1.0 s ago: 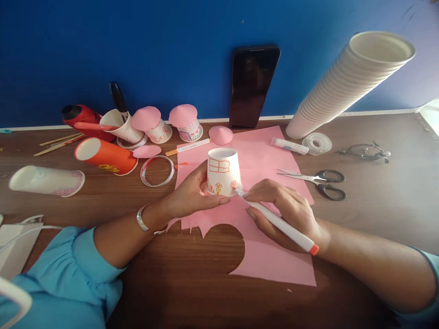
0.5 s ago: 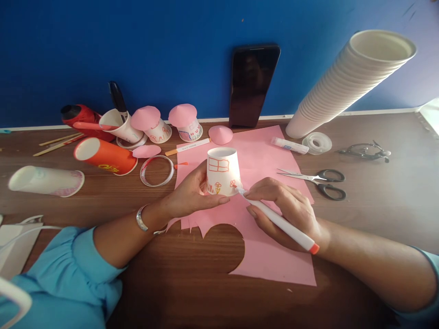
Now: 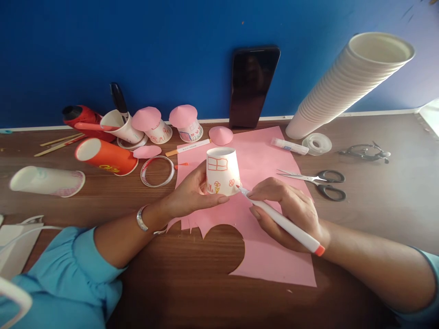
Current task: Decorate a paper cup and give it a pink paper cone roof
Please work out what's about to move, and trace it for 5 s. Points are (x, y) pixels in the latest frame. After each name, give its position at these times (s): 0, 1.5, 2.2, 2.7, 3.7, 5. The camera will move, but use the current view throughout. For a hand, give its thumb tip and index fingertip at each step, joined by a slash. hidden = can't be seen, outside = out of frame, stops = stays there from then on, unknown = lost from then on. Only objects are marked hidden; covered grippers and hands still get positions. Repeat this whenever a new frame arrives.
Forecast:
right hand: (255, 205)/(252, 203) (252, 206)/(249, 204) (252, 203)/(248, 202) (252, 204)/(250, 203) (253, 209)/(250, 207) (251, 211)/(248, 211)

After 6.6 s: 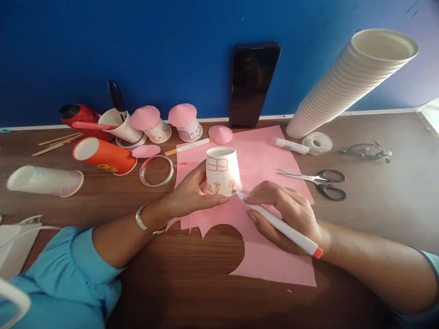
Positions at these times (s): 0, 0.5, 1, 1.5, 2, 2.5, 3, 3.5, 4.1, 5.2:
white marker with red-orange end: (281, 226) (281, 224) (281, 229) (280, 227) (280, 227) (281, 229) (282, 238) (279, 238) (279, 236) (280, 234)
left hand: (234, 200)/(229, 169) (232, 200)/(229, 168) (233, 199)/(229, 169) (235, 200)/(230, 170) (235, 199)/(230, 170) (234, 200)/(229, 170) (237, 204)/(232, 166) stops
right hand: (253, 208)/(249, 207) (252, 207)/(250, 206) (252, 210)/(248, 210) (251, 209)/(248, 208) (250, 209)/(247, 208) (251, 210)/(248, 210) (252, 219)/(247, 219) (251, 218)/(244, 217) (250, 216)/(246, 216) (251, 215)/(247, 214)

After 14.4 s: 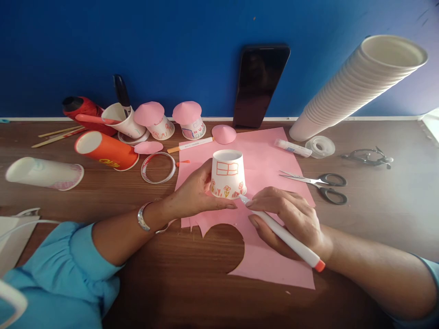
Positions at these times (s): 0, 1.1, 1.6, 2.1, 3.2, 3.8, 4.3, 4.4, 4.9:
white marker with red-orange end: (284, 234) (283, 232) (285, 235) (280, 233) (290, 224) (285, 228) (279, 240) (283, 242) (284, 235)
left hand: (242, 206)/(233, 168) (242, 207)/(234, 169) (242, 206)/(234, 168) (241, 207)/(234, 169) (235, 197)/(229, 158) (234, 200)/(235, 160) (239, 211)/(237, 177) (238, 205)/(235, 172) (240, 199)/(235, 170)
right hand: (254, 213)/(250, 211) (255, 210)/(250, 210) (254, 213)/(250, 212) (252, 213)/(247, 211) (258, 209)/(264, 200) (253, 217)/(256, 206) (249, 230)/(248, 222) (252, 230)/(250, 223) (252, 217)/(250, 214)

